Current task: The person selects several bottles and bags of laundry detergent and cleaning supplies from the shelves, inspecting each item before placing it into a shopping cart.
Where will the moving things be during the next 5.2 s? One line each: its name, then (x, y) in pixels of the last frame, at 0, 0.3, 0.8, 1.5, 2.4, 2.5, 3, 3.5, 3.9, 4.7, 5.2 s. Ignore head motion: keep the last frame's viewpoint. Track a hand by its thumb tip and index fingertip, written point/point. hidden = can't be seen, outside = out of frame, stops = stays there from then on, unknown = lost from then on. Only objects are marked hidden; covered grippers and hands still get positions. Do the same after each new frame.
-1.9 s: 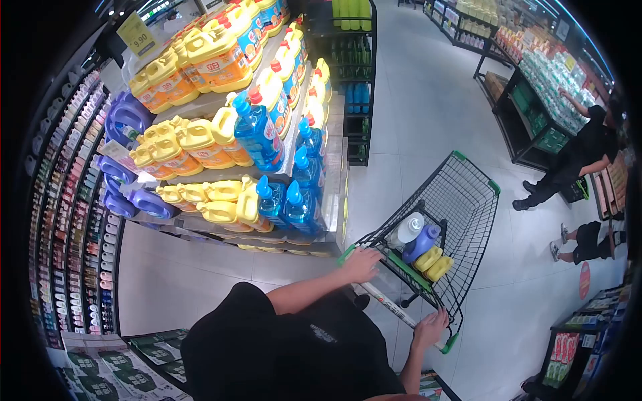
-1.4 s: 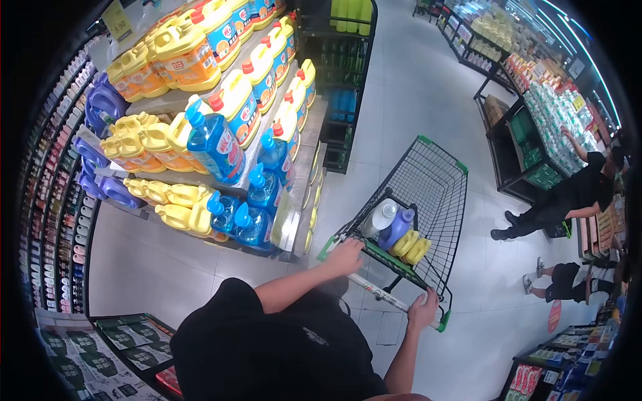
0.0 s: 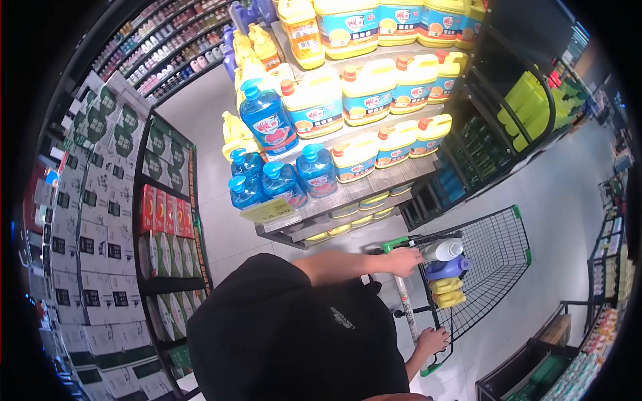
black wire shopping cart with green trim: (463, 273) (470, 266) (467, 248) (455, 233) (449, 221) stops
blue pump bottle of dish soap: (317, 172) (317, 172) (317, 172) (323, 167) (363, 200) (368, 192) (399, 203) (401, 208) (408, 211) (420, 251) (435, 308)
left hand: (411, 272)/(421, 261) (416, 269)/(426, 259) (409, 242)/(414, 239) (327, 153)/(311, 141) (372, 199)/(353, 154) (380, 197)/(356, 132) (388, 232)/(388, 202) (386, 239)/(391, 206) (391, 253)/(393, 206) (392, 270)/(408, 231) (405, 303)/(441, 282)
right hand: (433, 332)/(442, 330) (442, 325)/(446, 325) (418, 242)/(424, 233) (383, 237)/(385, 229) (345, 220)/(367, 191) (349, 219)/(375, 192) (426, 194)/(407, 191) (427, 202)/(411, 197) (442, 207)/(444, 188) (426, 266)/(465, 230) (448, 324)/(463, 318)

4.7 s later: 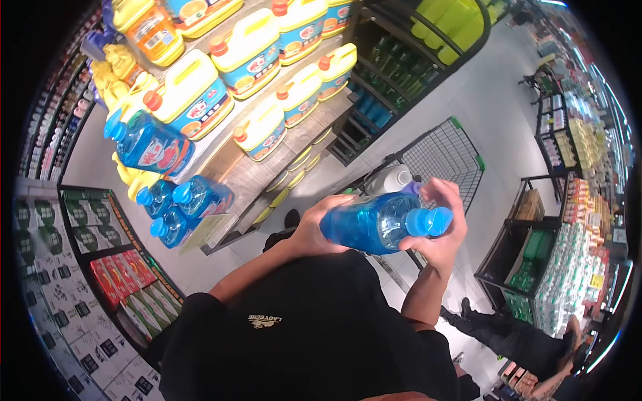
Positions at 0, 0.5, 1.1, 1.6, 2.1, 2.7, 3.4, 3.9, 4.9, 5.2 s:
black wire shopping cart with green trim: (423, 182) (423, 182) (440, 188) (445, 184) (448, 183) (439, 186) (430, 185) stops
blue pump bottle of dish soap: (378, 223) (411, 272) (452, 216) (428, 202) (423, 207) (433, 204) stops
yellow detergent jug with red cap and blue label: (260, 130) (260, 130) (260, 130) (260, 130) (260, 130) (260, 130) (260, 130) (270, 158) (348, 181) (347, 179)
left hand: (352, 249)/(351, 200) (383, 274)/(412, 237) (380, 221)/(386, 208) (380, 216)/(384, 206) (383, 215)/(387, 206) (384, 216)/(385, 208) (296, 210)/(297, 201) (286, 204)/(284, 194) (334, 210)/(320, 181) (326, 201)/(323, 190)
right hand: (396, 247)/(429, 184) (442, 286)/(456, 274) (470, 212)/(478, 211) (439, 201)/(445, 197) (435, 209)/(438, 203) (429, 207)/(436, 199) (268, 133)/(256, 115) (275, 173)/(266, 154) (425, 125)/(389, 122) (444, 154)/(416, 153)

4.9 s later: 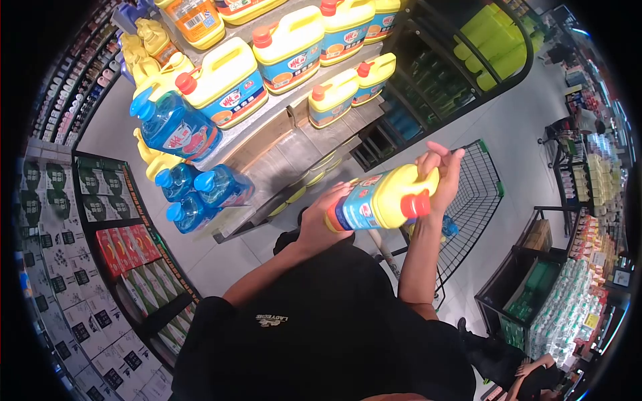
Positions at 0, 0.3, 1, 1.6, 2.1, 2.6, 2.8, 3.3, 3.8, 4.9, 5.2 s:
black wire shopping cart with green trim: (456, 211) (456, 211) (456, 211) (462, 213) (463, 207) (465, 212) (467, 213) (472, 213) (478, 196) (497, 143) (499, 134)
yellow detergent jug with red cap and blue label: (381, 200) (378, 206) (425, 263) (474, 231) (440, 207) (431, 208) (498, 124) stops
left hand: (358, 224)/(349, 193) (351, 214)/(351, 203) (391, 249)/(408, 231) (395, 233)/(392, 227) (388, 244)/(384, 239) (389, 245)/(386, 240) (394, 242)/(391, 236) (417, 221)/(414, 217) (437, 204)/(434, 200) (479, 155)/(475, 155) (487, 145)/(484, 144)
right hand: (462, 152)/(427, 143) (476, 184)/(452, 180) (459, 258)/(456, 257) (501, 232)/(501, 232) (452, 202)/(449, 204) (442, 211)/(442, 210) (447, 234)/(445, 230) (450, 286)/(454, 283) (469, 268)/(472, 264) (508, 210)/(508, 208) (513, 197)/(514, 196)

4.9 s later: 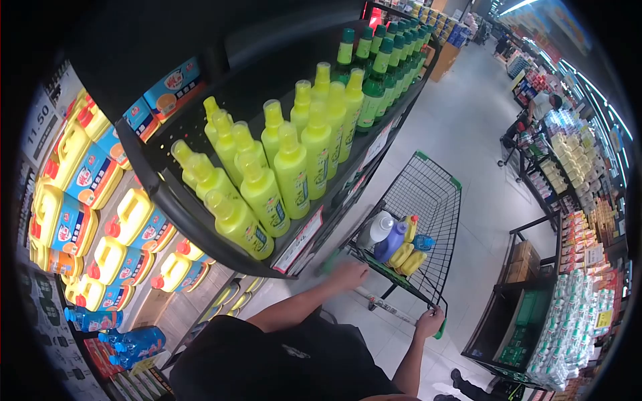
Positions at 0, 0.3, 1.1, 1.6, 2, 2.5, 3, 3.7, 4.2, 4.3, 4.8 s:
black wire shopping cart with green trim: (409, 229) (414, 212) (431, 187) (431, 179) (434, 179) (434, 180) (435, 181) (435, 181) (435, 181) (435, 181) (435, 176)
lime-green spray bottle: (348, 118) (348, 118) (348, 118) (348, 118) (348, 118) (336, 122) (410, 144) (439, 213) (446, 233) (450, 222) (415, 206)
left hand: (366, 272)/(364, 271) (380, 252)/(377, 251) (404, 212)/(400, 213) (410, 209)/(406, 210) (402, 233)/(403, 216) (402, 232)/(404, 214) (410, 219)/(410, 208) (436, 205)/(438, 217) (445, 209)/(444, 226) (437, 201)/(431, 209) (414, 205)/(405, 211)
right hand: (433, 311)/(434, 307) (442, 290)/(443, 286) (454, 246)/(454, 250) (470, 200)/(470, 194) (410, 165)/(408, 145) (351, 143)/(349, 107) (414, 156)/(414, 131) (456, 204)/(458, 191) (483, 212)/(477, 206) (482, 206)/(479, 201) (425, 196)/(427, 189)

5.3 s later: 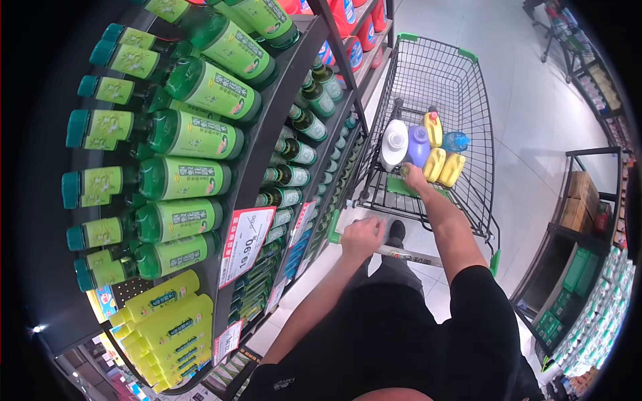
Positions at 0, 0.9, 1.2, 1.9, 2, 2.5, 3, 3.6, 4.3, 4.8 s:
black wire shopping cart with green trim: (429, 135) (435, 133) (435, 131) (440, 96) (440, 88) (443, 52) (450, 25) (452, 1) outside outside
lime-green spray bottle: (403, 171) (409, 117) stops
left hand: (384, 221)/(375, 227) (386, 218)/(377, 222) (390, 210)/(381, 216) (407, 161)/(399, 168) (409, 150)/(401, 156) (425, 91)/(419, 99) (440, 42)/(433, 47) (444, 6)/(439, 10) outside outside
right hand: (404, 172)/(403, 163) (431, 176)/(431, 170) (484, 233)/(488, 226) (496, 185)/(507, 175) (498, 176)/(508, 165) (509, 126)/(513, 120) (513, 77)/(516, 75) (509, 36)/(512, 36) (499, 7)/(500, 7) outside

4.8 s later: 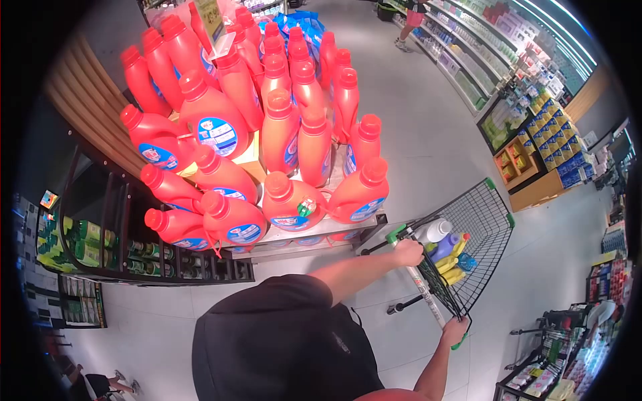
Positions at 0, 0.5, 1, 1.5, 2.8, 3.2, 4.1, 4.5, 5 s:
black wire shopping cart with green trim: (455, 251) (470, 227) (490, 210) (489, 186) (441, 101) (431, 89) (405, 67) (392, 62) (380, 66)
left hand: (421, 259)/(413, 257) (440, 234)/(434, 234) (458, 217)/(451, 218) (462, 209)/(457, 209) (427, 125)/(421, 118) (417, 112)/(411, 106) (401, 86)/(395, 85) (390, 78)/(385, 77) (376, 62)/(371, 62)
right hand: (457, 319)/(463, 318) (474, 293)/(479, 291) (492, 271)/(496, 268) (502, 245)/(505, 241) (478, 144)/(479, 140) (468, 126)/(468, 123) (445, 85)/(443, 83) (433, 76)/(432, 75) (426, 73)/(423, 69)

